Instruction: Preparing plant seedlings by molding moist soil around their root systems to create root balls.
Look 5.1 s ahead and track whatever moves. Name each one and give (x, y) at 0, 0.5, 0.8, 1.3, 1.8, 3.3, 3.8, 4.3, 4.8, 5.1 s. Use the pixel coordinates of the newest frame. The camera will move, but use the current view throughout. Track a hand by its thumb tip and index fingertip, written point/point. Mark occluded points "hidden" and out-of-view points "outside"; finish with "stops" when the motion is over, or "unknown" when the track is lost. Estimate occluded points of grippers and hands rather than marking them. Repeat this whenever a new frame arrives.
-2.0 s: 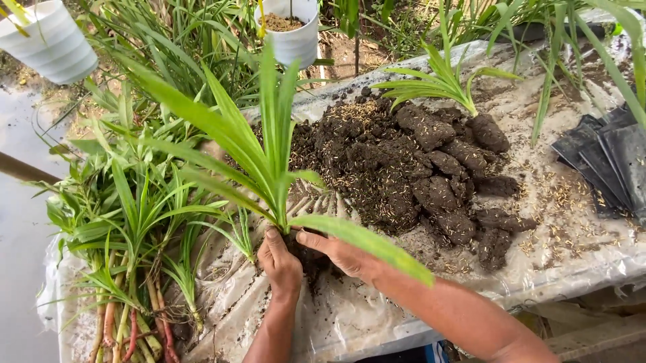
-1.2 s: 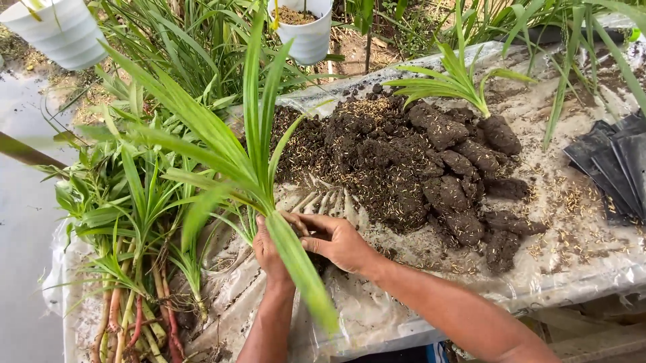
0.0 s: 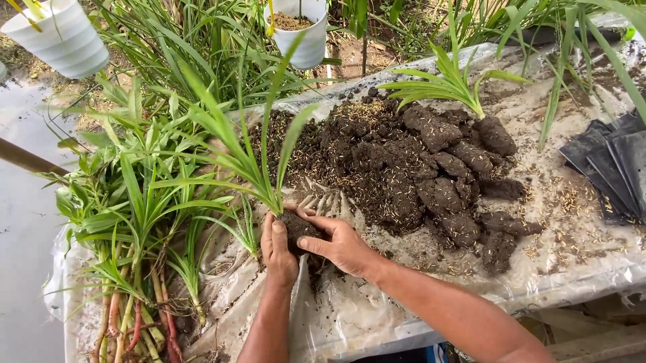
long-leaved green seedling with soil root ball: (270, 194) (266, 196) (262, 195) (269, 196) (265, 197) (253, 200) stops
left hand: (274, 229)/(285, 207) (281, 236)/(293, 209) (282, 239)/(287, 206) (282, 242)/(289, 205) (306, 229)/(297, 223) (281, 222)/(279, 222) (239, 225)/(271, 209) (270, 226)/(276, 220) stops
right hand: (297, 249)/(296, 220) (304, 248)/(295, 223) (304, 256)/(295, 228) (310, 236)/(299, 219) (293, 254)/(287, 230) (294, 263)/(290, 237) (299, 263)/(291, 237) (294, 265)/(291, 242) (294, 274)/(289, 240) (294, 267)/(292, 244)

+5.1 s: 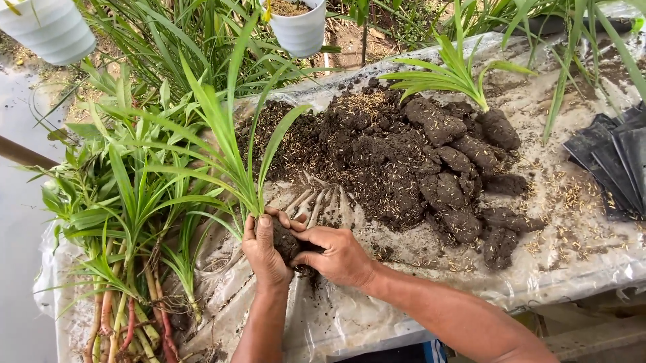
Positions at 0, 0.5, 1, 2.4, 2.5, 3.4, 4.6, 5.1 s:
long-leaved green seedling with soil root ball: (251, 196) (264, 199) (238, 197) (258, 194) (260, 194) (263, 193) (254, 195) (258, 189)
left hand: (265, 217)/(273, 213) (282, 223)/(288, 220) (256, 219)/(261, 212) (273, 212)/(276, 215) (276, 214)/(280, 216) (291, 238)/(283, 200) (296, 215)/(282, 210) (250, 223)/(278, 202)
right hand: (292, 262)/(290, 239) (293, 259)/(291, 229) (321, 223)/(318, 215) (303, 248)/(300, 234) (305, 255)/(304, 220) (295, 264)/(292, 222) (292, 257)/(293, 226) (299, 250)/(295, 226)

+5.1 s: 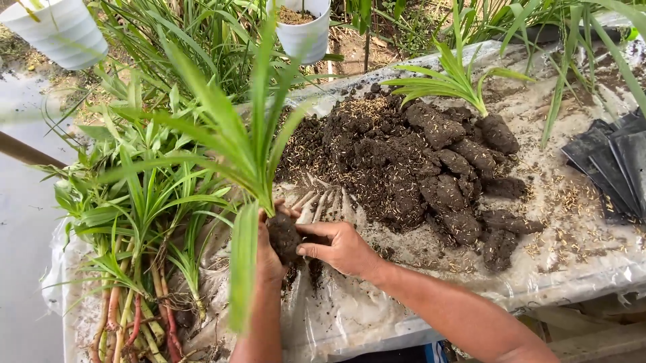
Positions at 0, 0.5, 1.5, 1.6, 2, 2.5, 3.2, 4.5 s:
long-leaved green seedling with soil root ball: (261, 191) (249, 199) (249, 200) (249, 204) (263, 192) (254, 197) (269, 182) (315, 177)
left hand: (253, 223)/(280, 203) (233, 220)/(279, 217) (257, 217)/(281, 218) (265, 216)/(283, 220) (254, 221)/(284, 201) (256, 221)/(282, 220) (266, 218)/(282, 193) (325, 232)/(311, 198)
right hand: (300, 250)/(297, 227) (299, 263)/(304, 227) (298, 272)/(296, 222) (298, 270)/(295, 224) (299, 258)/(294, 232) (298, 260)/(291, 239) (301, 246)/(295, 221) (331, 198)/(308, 197)

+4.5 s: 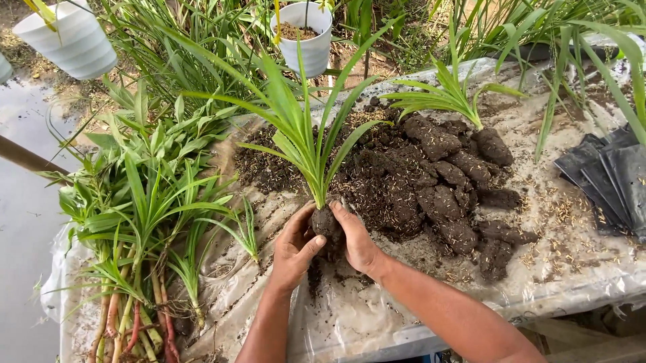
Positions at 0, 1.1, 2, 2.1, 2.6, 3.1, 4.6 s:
long-leaved green seedling with soil root ball: (317, 185) (283, 204) (315, 209) (315, 211) (312, 198) (325, 196) (324, 206)
left hand: (326, 239)/(313, 205) (299, 224)/(309, 223) (307, 238)/(322, 216) (309, 239)/(321, 217) (319, 231)/(321, 211) (339, 241)/(328, 207) (317, 237)/(326, 213)
right hand: (332, 206)/(309, 205) (300, 287)/(295, 229) (326, 210)/(312, 245) (326, 214)/(315, 250) (328, 208)/(305, 225) (331, 208)/(317, 221) (335, 212)/(318, 234)

